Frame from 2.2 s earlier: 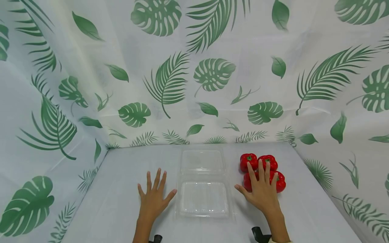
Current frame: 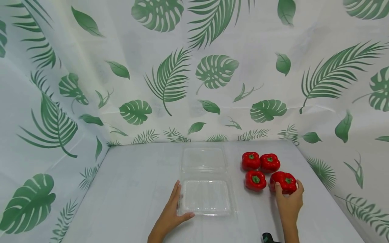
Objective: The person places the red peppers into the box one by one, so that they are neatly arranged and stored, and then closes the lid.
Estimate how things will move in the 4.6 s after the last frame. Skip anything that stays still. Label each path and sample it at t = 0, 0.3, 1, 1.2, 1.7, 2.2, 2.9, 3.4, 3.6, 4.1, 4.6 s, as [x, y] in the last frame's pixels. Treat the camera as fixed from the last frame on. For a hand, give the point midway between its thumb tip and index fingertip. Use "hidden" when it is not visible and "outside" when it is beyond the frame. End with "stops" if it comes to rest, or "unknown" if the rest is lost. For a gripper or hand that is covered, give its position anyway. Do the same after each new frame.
red bell pepper: [283, 183] [286, 178] [252, 170] [246, 171] [225, 176] [207, 183] [197, 183] stops
right hand: [295, 181] [295, 176] [260, 173] [253, 173] [231, 175] [212, 181] [203, 179] stops

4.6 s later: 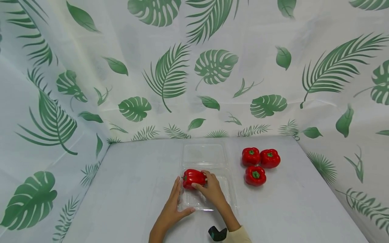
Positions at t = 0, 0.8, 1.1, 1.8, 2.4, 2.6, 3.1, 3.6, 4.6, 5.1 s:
red bell pepper: [255, 176] [255, 176] [255, 176] [255, 176] [255, 176] [255, 176] [255, 176] [255, 175] [254, 172] [254, 168]
right hand: [203, 178] [204, 178] [204, 178] [204, 178] [210, 176] [216, 171] [244, 166] [256, 173] [262, 167] [262, 166]

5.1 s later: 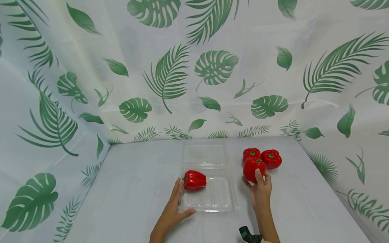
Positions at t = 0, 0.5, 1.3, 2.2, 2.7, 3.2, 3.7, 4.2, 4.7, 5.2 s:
red bell pepper: [255, 169] [238, 171] [222, 178] stops
right hand: [263, 167] [246, 170] [226, 178] stops

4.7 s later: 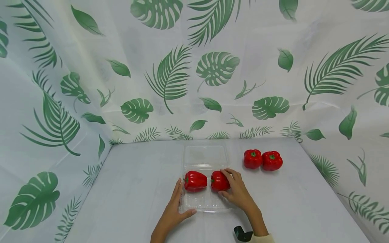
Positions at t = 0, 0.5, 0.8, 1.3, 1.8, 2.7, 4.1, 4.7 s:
red bell pepper: [272, 161] [272, 161] [272, 161] [272, 161] [272, 161] [273, 161] [276, 171] [278, 172]
right hand: [227, 181] [227, 182] [227, 182] [228, 180] [258, 169] [276, 164] [283, 169] [283, 167]

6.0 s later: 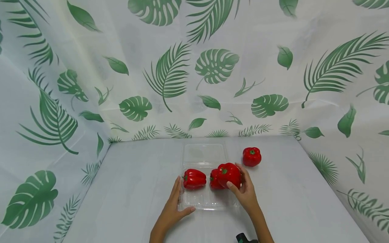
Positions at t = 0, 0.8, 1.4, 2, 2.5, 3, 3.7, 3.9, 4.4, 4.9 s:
red bell pepper: [229, 175] [204, 192] [199, 193] [197, 195] stops
right hand: [237, 173] [209, 190] [205, 190] [205, 192] [204, 192] [205, 193] stops

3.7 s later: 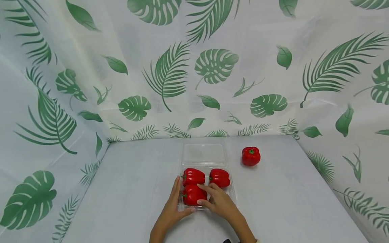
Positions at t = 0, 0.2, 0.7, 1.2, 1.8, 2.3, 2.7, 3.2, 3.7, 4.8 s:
red bell pepper: [251, 156] [251, 156] [251, 156] [251, 156] [251, 156] [251, 156] [251, 156] [252, 160] [253, 161] [258, 172]
right hand: [204, 193] [204, 193] [206, 194] [206, 194] [244, 171] [258, 164] [256, 163] [258, 164] [260, 164] [265, 169]

